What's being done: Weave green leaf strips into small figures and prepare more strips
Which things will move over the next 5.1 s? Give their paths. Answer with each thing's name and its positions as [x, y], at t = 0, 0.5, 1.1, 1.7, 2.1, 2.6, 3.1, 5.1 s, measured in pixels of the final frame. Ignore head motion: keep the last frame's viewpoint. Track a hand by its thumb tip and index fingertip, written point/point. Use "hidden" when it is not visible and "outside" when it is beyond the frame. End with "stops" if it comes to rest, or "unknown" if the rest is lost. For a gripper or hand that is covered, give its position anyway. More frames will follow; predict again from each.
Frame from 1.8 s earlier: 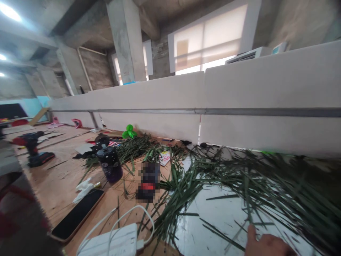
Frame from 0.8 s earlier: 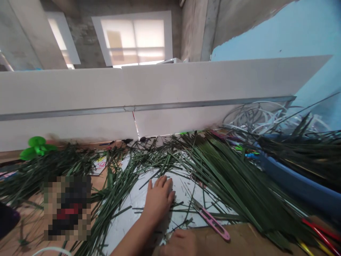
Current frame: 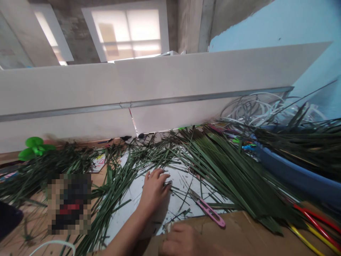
left hand: [168, 185]/[170, 177] [172, 192]/[172, 190] [169, 189]/[171, 191] [167, 187]/[168, 188] [168, 189]/[171, 191] [166, 187]/[169, 189] [167, 189]/[171, 192] unknown

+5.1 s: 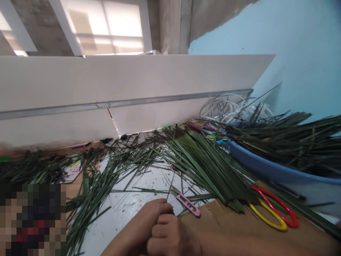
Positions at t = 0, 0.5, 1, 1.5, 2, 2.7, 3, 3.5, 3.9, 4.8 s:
long green palm leaf: hidden hidden hidden [173, 161] [163, 171] [158, 170] [141, 163] [150, 176] [154, 176] [157, 180]
right hand: outside [160, 195]/[156, 194] [184, 171]/[184, 170] [175, 165]/[176, 168] [176, 177]/[182, 184] [186, 177]/[195, 185] [197, 173]/[203, 179] [175, 163]/[172, 160] [157, 161]/[161, 164] [162, 159]/[163, 158]

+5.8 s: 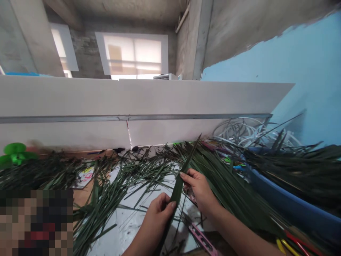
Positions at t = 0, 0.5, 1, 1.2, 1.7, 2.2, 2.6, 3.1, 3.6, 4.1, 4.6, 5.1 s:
long green palm leaf: [176, 197] [181, 199] [183, 201] [184, 201] [173, 194] [169, 196] [170, 192] [220, 175] [207, 169] [188, 174] [168, 181] [176, 180]
left hand: [180, 201]/[170, 209] [184, 206]/[172, 213] [184, 208]/[173, 215] [186, 210]/[174, 216] [174, 198]/[165, 205] [173, 199]/[167, 204] [169, 198]/[163, 203] [161, 186]/[161, 187] [170, 194]/[170, 188] [172, 193]/[180, 205] [172, 197]/[171, 201] [169, 205]/[175, 198]
right hand: [179, 173]/[182, 178] [193, 160]/[199, 167] [200, 155]/[205, 161] [203, 154]/[208, 160] [176, 185]/[176, 185] [174, 181]/[176, 184] [188, 165]/[191, 168] [198, 162]/[197, 160] [187, 172]/[185, 171] [195, 161]/[195, 159] [172, 182]/[173, 185] [174, 180]/[178, 180]

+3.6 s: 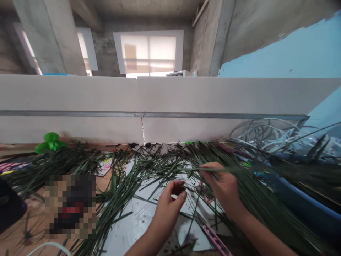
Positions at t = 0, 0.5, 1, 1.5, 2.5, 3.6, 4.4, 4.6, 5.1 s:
long green palm leaf: [226, 169] [205, 173] [183, 178] [191, 177] [190, 178] [188, 186] [194, 188] stops
left hand: [185, 190]/[184, 184] [188, 189]/[195, 202] [186, 194]/[186, 198] [182, 201]/[188, 195] [185, 188]/[188, 197] [189, 194]/[182, 198] [195, 198]/[185, 202] stops
right hand: [203, 171]/[201, 169] [214, 160]/[213, 158] [188, 179]/[188, 182] [190, 177]/[193, 177] [187, 184]/[186, 181] [191, 182]/[192, 183] [211, 163]/[213, 166] [217, 159]/[219, 162] [219, 157]/[220, 159]

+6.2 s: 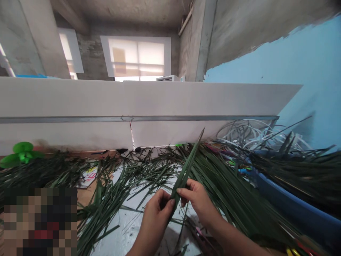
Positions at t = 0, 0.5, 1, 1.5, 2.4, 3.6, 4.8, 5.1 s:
long green palm leaf: [178, 188] [176, 191] [176, 192] [177, 189] [176, 192] [181, 192] [185, 194] [186, 195]
left hand: [174, 200]/[170, 206] [173, 196]/[170, 201] [172, 198]/[172, 207] [172, 199]/[173, 207] [170, 199]/[172, 207] [174, 203]/[173, 208] [176, 205]/[173, 211] [181, 205]/[174, 210]
right hand: [177, 191]/[178, 191] [175, 196]/[174, 196] [174, 198]/[174, 198] [174, 197]/[174, 197] [172, 198]/[173, 198] [184, 181]/[185, 183] [202, 163]/[204, 166] [202, 161]/[204, 164]

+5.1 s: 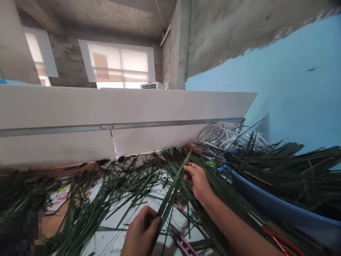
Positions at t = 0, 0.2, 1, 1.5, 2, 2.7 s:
long green palm leaf: [168, 203] [159, 202] [151, 210] [150, 214] [148, 217] [147, 217]
left hand: [162, 216]/[156, 223] [158, 210]/[153, 216] [153, 206]/[149, 212] [153, 208]/[149, 213] [151, 205]/[147, 211] [148, 205]/[144, 209]
right hand: [182, 166]/[185, 169] [168, 180]/[169, 184] [150, 213]/[153, 215] [150, 210]/[154, 214] [148, 217]/[152, 219] [145, 226]/[153, 228]

